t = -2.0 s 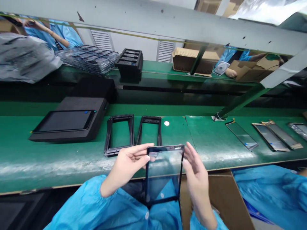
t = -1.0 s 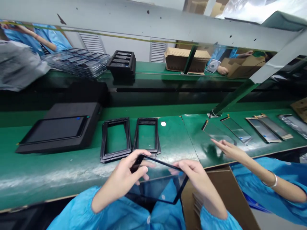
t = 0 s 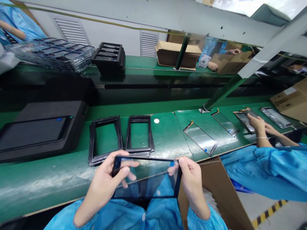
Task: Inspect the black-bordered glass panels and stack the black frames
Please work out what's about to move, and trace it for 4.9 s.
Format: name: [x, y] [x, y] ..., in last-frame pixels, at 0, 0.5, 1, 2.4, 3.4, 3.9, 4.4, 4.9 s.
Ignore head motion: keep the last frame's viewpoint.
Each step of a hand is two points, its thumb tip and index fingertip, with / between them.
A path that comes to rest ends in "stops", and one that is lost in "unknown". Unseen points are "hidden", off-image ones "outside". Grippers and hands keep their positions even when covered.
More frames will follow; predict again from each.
glass panel with black frame: [145, 178] [148, 181] [142, 186] [155, 172] [44, 108] [50, 109] [46, 108] [46, 108]
black-bordered glass panel: [200, 138] [200, 138] [200, 138] [200, 138] [200, 138] [200, 138] [191, 150] [204, 168]
black plastic frame: [140, 134] [140, 134] [140, 134] [140, 134] [140, 134] [140, 134] [135, 135] [147, 142]
left hand: [133, 163]/[125, 155] [148, 165]/[155, 162] [143, 161]/[149, 157] [135, 160]/[132, 142] outside [65, 108]/[63, 106] [135, 119]/[133, 114] [138, 123]/[139, 112]
right hand: [178, 157]/[173, 166] [169, 165]/[165, 161] [169, 158]/[159, 154] [179, 158]/[177, 156] [169, 147]/[169, 144] [171, 147]/[169, 144] [186, 160]/[190, 150] [202, 168]/[204, 157]

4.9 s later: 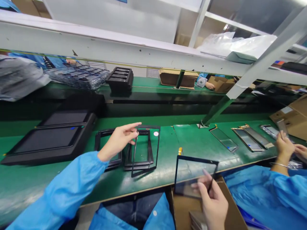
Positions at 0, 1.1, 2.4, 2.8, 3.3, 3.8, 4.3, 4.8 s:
black-bordered glass panel: [195, 178] [155, 181] [155, 188] [157, 189] [149, 186] [150, 179] [147, 183] [144, 185]
black plastic frame: [146, 151] [154, 183] [157, 193] [156, 197] [149, 191] [149, 187] [148, 189] [145, 192]
left hand: [139, 134]/[141, 125] [143, 163]/[146, 151] [145, 172]/[147, 160] [142, 172]/[144, 163] [147, 173]/[151, 165] [138, 164]/[134, 159] [140, 167]/[144, 155] [152, 176]/[159, 172]
right hand: [197, 182]/[200, 171] [166, 181]/[174, 164] [177, 164]/[175, 158] [174, 166]/[172, 167] [169, 169]/[163, 170] [178, 168]/[174, 177] [173, 174]/[171, 171] [165, 177]/[162, 171]

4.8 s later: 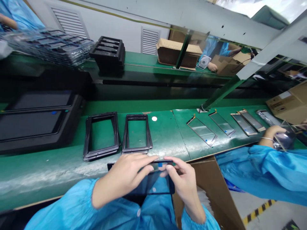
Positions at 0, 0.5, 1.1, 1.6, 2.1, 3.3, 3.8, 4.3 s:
black-bordered glass panel: [144, 178] [153, 182] [159, 188] [159, 187] [160, 168] [111, 180] [46, 82] [51, 77]
black plastic frame: [144, 178] [153, 182] [159, 188] [159, 187] [160, 168] [111, 180] [46, 82] [51, 77]
left hand: [151, 164]/[159, 159] [147, 160]/[151, 159] [148, 160]/[151, 162] [150, 165]/[154, 155] [138, 151]/[139, 144] [138, 154]/[147, 147] [3, 65]/[6, 68] [62, 74]/[60, 72]
right hand: [166, 164]/[162, 157] [178, 154]/[168, 157] [176, 159]/[167, 165] [164, 159]/[157, 163] [190, 155]/[182, 150] [154, 152]/[152, 142] [162, 142]/[160, 142] unknown

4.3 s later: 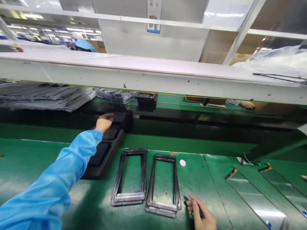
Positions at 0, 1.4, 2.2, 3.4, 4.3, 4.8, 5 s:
black-bordered glass panel: [257, 201] outside outside outside outside outside outside
black plastic frame: [164, 182] [168, 190] outside outside outside outside outside
left hand: [123, 117]/[122, 115] [162, 167]/[163, 156] [165, 210]/[170, 193] [165, 212]/[169, 195] [170, 219]/[171, 195] [171, 217]/[170, 192] [170, 214]/[169, 190]

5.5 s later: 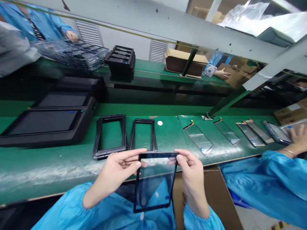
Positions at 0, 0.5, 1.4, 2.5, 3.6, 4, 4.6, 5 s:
black-bordered glass panel: [155, 182] [156, 184] [153, 168] [146, 178] [157, 182] [155, 170] [157, 154] [41, 128]
black plastic frame: [155, 182] [156, 184] [153, 168] [146, 178] [157, 182] [155, 170] [157, 154] [41, 128]
left hand: [143, 162]/[146, 150] [152, 169]/[159, 151] [136, 153]/[133, 145] [159, 167]/[165, 160] [153, 170]/[157, 154] [141, 154]/[139, 145] [136, 153]/[128, 131] [44, 135]/[52, 122]
right hand: [176, 153]/[173, 150] [166, 159]/[164, 153] [187, 157]/[178, 158] [168, 163]/[163, 157] [171, 157]/[167, 155] [181, 160]/[178, 156] [174, 155]/[175, 150] [146, 147]/[148, 137]

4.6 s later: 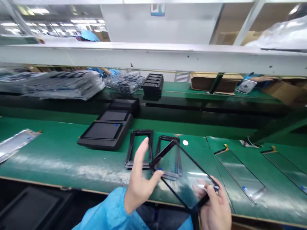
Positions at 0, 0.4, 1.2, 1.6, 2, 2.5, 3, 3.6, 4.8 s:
black-bordered glass panel: [185, 176] [106, 136] [102, 130] stops
black plastic frame: [185, 176] [106, 136] [102, 130] stops
black-bordered glass panel: [240, 174] [240, 174] [237, 173] [229, 202] [218, 203] [195, 204] [193, 203] [191, 199] [198, 216]
black plastic frame: [168, 155] [168, 155] [168, 155] [165, 153] [175, 165] [183, 184] [184, 189] [184, 196] [186, 216]
left hand: [165, 170]/[159, 147] [106, 141]/[110, 132] [148, 135]/[149, 133] [165, 134]/[164, 131] [168, 147]/[170, 138] [170, 165]/[174, 155] [171, 168]/[174, 159] [174, 170]/[173, 157] [177, 186]/[178, 174]
right hand: [205, 183]/[206, 178] [172, 166]/[175, 155] [226, 178]/[229, 173] [233, 218]/[227, 202] [225, 202]/[233, 187] [202, 198]/[206, 183] [200, 200]/[205, 184] [196, 199]/[204, 184] [214, 188]/[207, 182]

